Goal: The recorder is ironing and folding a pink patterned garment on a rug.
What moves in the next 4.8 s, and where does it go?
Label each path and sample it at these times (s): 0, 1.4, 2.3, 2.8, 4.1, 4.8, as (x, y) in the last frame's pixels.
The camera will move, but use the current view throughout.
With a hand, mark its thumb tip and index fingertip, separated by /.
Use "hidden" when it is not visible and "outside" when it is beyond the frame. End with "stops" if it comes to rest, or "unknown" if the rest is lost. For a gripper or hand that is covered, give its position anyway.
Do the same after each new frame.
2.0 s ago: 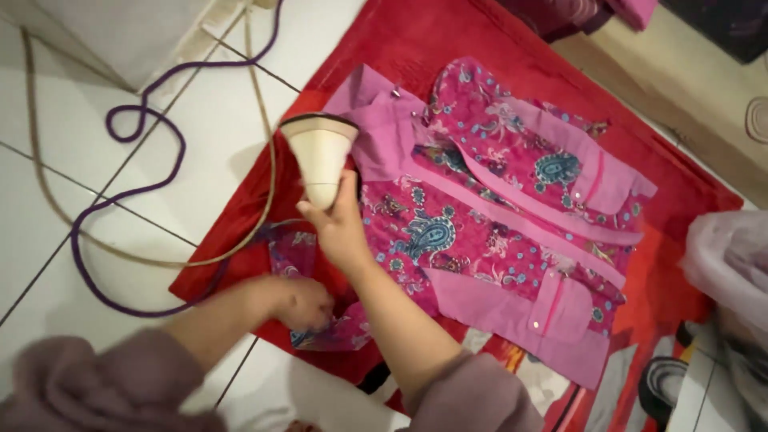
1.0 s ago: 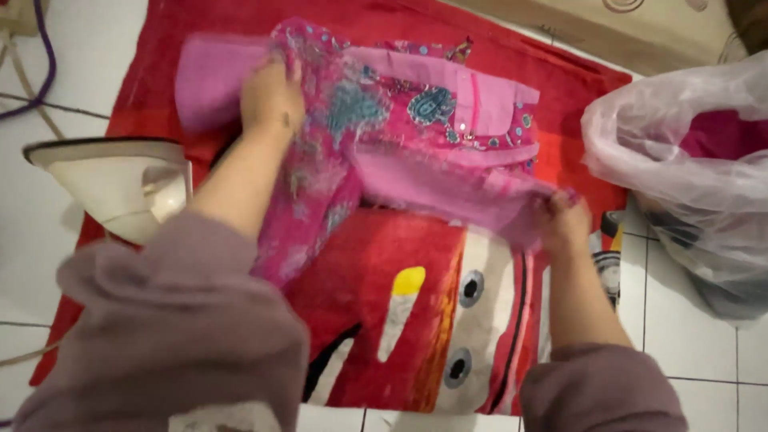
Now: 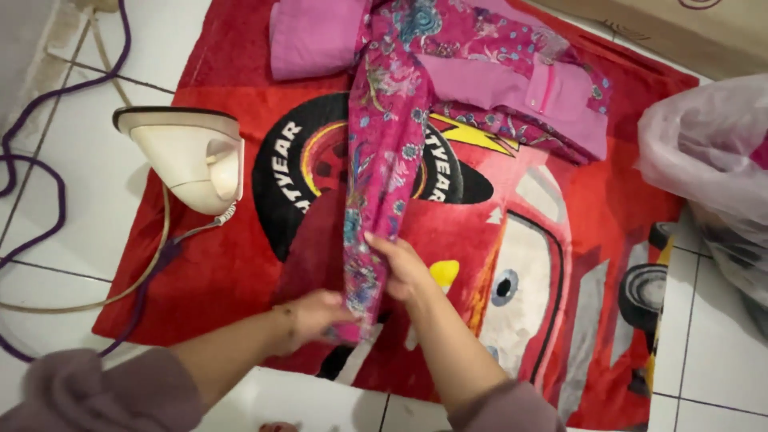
pink paisley hooded jacket: (426, 84) (444, 142) (443, 156) (438, 158) (441, 113) (430, 108)
left hand: (356, 314)/(358, 320) (473, 152)/(478, 132) (377, 139)/(371, 124) (366, 165)/(368, 128) (454, 243)/(469, 189) (376, 198)/(366, 152)
right hand: (374, 232)/(363, 228) (566, 366)/(556, 361) (540, 365)/(559, 353) (547, 390)/(554, 359) (461, 143)/(471, 137) (459, 157)/(464, 153)

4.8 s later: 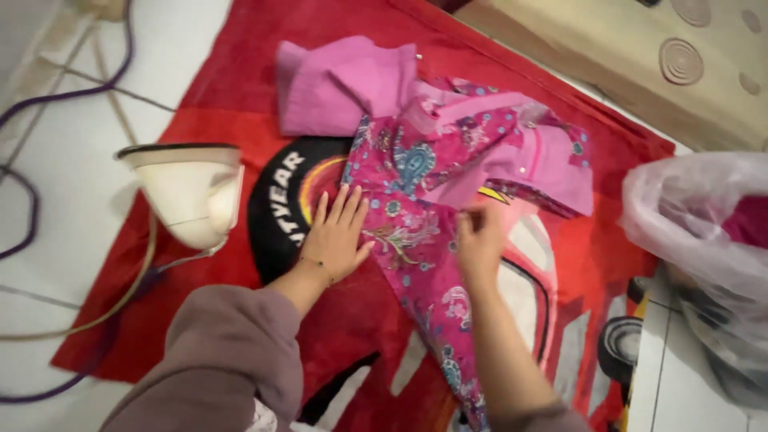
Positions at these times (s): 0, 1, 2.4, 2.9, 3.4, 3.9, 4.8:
white clothes iron: (190, 192) (459, 310) (432, 241) (412, 237) (409, 237) (387, 212) (375, 244)
pink paisley hooded jacket: (432, 168) (433, 180) (438, 177) (430, 171) (431, 190) stops
left hand: (373, 247)/(367, 202) (370, 243)/(366, 219) (344, 197)/(350, 177) (333, 174)/(343, 169) (295, 154)/(305, 157) (295, 162)/(301, 166) (297, 172)/(298, 161)
right hand: (456, 216)/(461, 214) (453, 314)/(467, 282) (433, 246)/(432, 213) (405, 238)/(405, 205) (401, 234)/(400, 201) (374, 213)/(376, 179) (371, 247)/(383, 214)

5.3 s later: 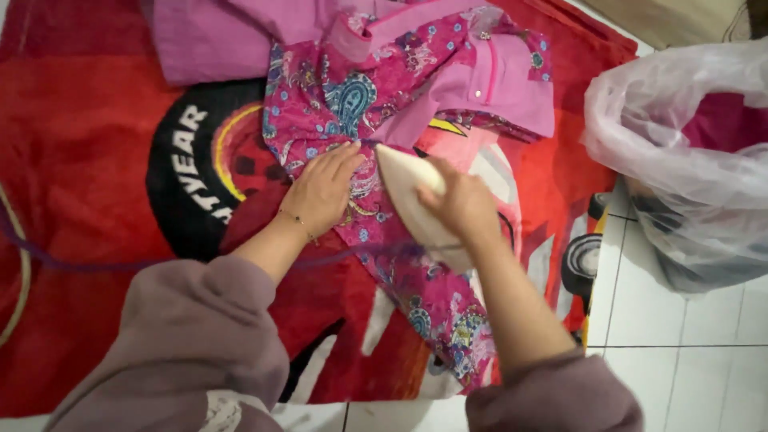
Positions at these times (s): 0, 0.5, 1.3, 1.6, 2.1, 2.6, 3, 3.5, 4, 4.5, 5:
white clothes iron: (418, 200) (444, 212) (473, 272) (480, 293) (424, 300) (480, 335) (518, 346) (469, 299) (446, 247) (184, 40) outside
left hand: (345, 186)/(359, 159) (359, 202)/(361, 156) (349, 200)/(355, 154) (353, 189)/(364, 143) (388, 203)/(395, 161) (386, 209)/(394, 165) (386, 200)/(392, 155) (340, 190)/(347, 143) (187, 176)/(158, 121) (75, 188)/(23, 129) (48, 184)/(7, 136)
right hand: (418, 195)/(429, 161) (441, 199)/(451, 172) (474, 259)/(489, 233) (476, 282)/(487, 256) (409, 306)/(423, 271) (480, 345)/(495, 314) (520, 338)/(537, 319) (464, 294)/(477, 264) (445, 231)/(459, 210) (262, 48)/(237, 43) outside

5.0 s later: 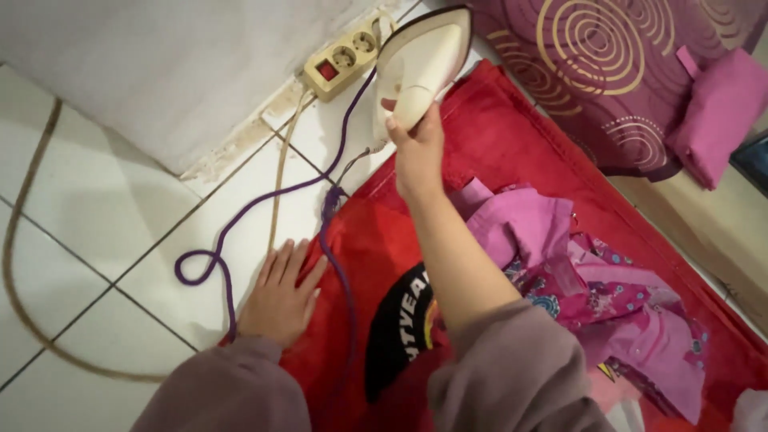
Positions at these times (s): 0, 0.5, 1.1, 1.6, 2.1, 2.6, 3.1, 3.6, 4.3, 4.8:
white clothes iron: (420, 66) (421, 61) (385, 129) (435, 105) (530, 194) stops
pink paisley hooded jacket: (582, 282) (582, 282) (582, 282) (582, 282) (545, 319) (529, 378) (471, 364) (482, 365) (609, 423) outside
left hand: (317, 289)/(321, 253) (317, 289)/(332, 256) (367, 264)/(357, 241) (410, 128)/(411, 128) (451, 322)/(422, 301) (305, 408)/(296, 400) (465, 401)/(472, 388) outside outside outside
right hand: (389, 119)/(405, 89) (390, 120)/(408, 93) outside unknown

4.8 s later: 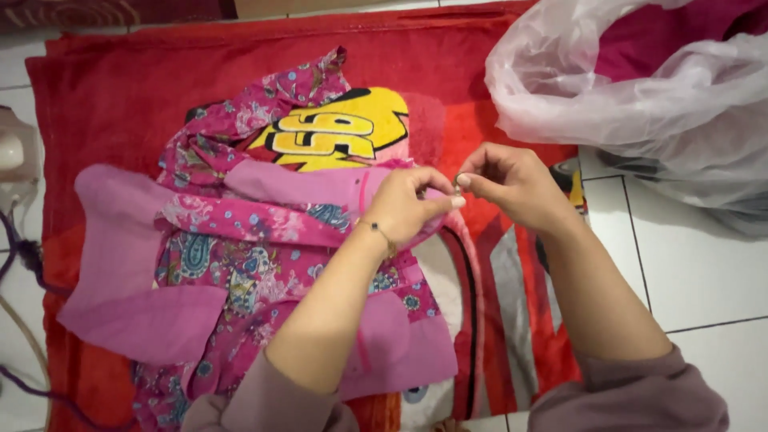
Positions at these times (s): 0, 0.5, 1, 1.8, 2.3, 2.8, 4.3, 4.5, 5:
pink paisley hooded jacket: (264, 258) (267, 255) (265, 241) (262, 249) (251, 242) stops
left hand: (457, 203)/(451, 197) (404, 195)/(399, 188) (392, 189)/(386, 181) (409, 197)/(412, 183) (410, 201)/(417, 190) (415, 200)/(420, 189) (438, 203)/(437, 191) (446, 201)/(446, 187) (435, 188)/(431, 182)
right hand: (461, 180)/(463, 179) (422, 284)/(405, 258) (447, 200)/(446, 201) (425, 210)/(428, 209) (425, 213)/(429, 211) (428, 217)/(423, 226) (456, 184)/(449, 197) (468, 183)/(454, 192) (446, 197)/(432, 201)

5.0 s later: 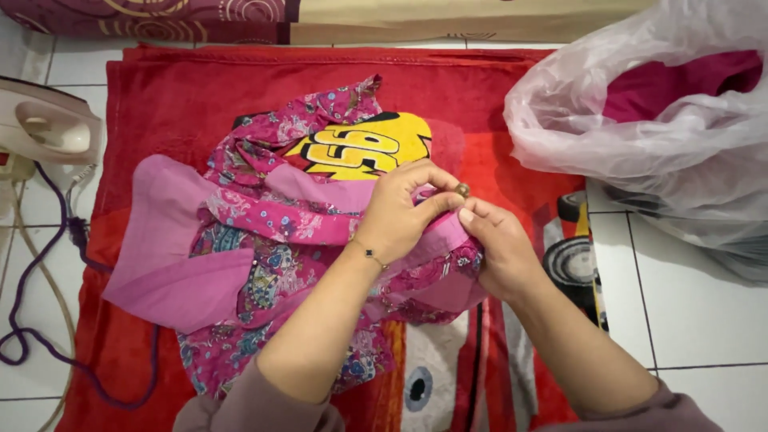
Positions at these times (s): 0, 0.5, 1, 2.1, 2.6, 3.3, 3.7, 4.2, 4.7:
pink paisley hooded jacket: (294, 246) (297, 245) (295, 248) (354, 243) (373, 245) (357, 258) (334, 267) (350, 257) (367, 250)
left hand: (458, 200)/(454, 195) (461, 206)/(466, 187) (458, 211)/(456, 207) (149, 200)/(156, 202) (237, 318)/(243, 306) (254, 304)/(247, 302) (241, 256)/(229, 244) (260, 261)/(268, 244) (297, 233)/(274, 222)
right hand: (467, 212)/(454, 215) (460, 217)/(438, 214) (476, 210)/(460, 215) (587, 160)/(579, 151) (547, 222)/(547, 229) (268, 270)/(272, 257) (305, 243)/(297, 236) (383, 193)/(381, 195) (429, 154)/(423, 159)

